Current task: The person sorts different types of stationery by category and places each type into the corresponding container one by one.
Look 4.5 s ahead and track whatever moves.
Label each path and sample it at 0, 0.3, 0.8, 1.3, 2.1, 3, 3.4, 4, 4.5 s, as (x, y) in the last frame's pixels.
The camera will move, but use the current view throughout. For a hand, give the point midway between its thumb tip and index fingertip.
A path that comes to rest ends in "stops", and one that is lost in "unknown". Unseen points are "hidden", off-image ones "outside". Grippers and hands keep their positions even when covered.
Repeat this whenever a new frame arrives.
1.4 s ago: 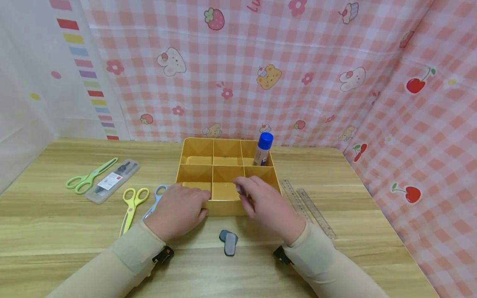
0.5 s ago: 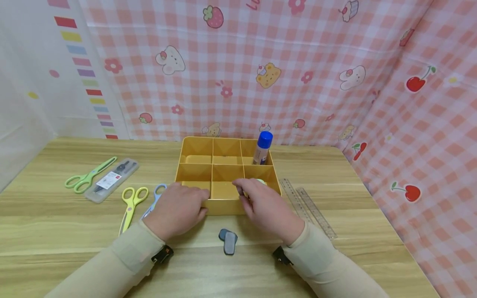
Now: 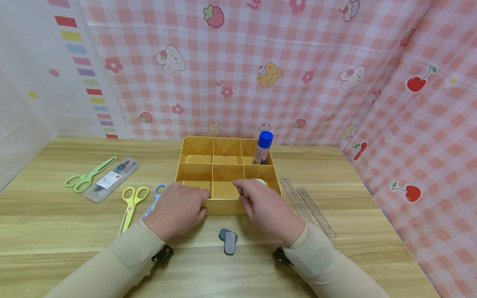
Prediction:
right hand: (236, 188) (236, 189) (236, 189) (236, 191) (236, 191) (236, 193) (235, 196) (224, 218) (222, 244)

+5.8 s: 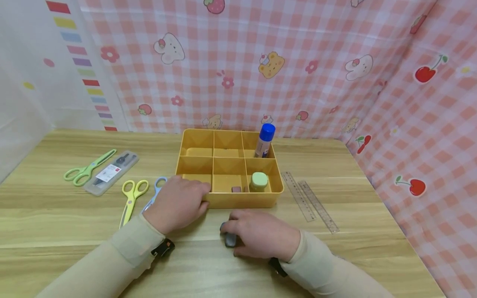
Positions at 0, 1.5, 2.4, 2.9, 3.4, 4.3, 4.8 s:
light gray eraser: (230, 238) (235, 195) (237, 190) (235, 192) (234, 192) hidden hidden
right hand: (228, 239) (230, 193) (234, 189) (232, 189) (233, 190) (233, 196) (232, 197)

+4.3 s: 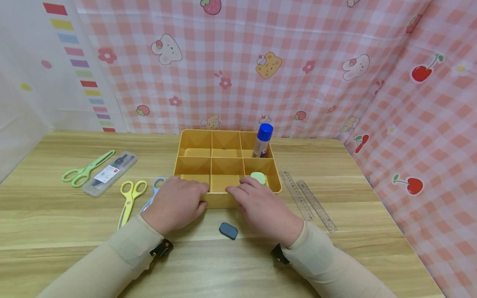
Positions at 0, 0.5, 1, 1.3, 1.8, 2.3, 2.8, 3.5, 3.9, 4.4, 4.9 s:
right hand: (231, 195) (230, 196) (222, 208) (219, 223) (222, 234) (224, 237) (226, 240) (226, 236) (229, 234) (232, 232) (233, 232)

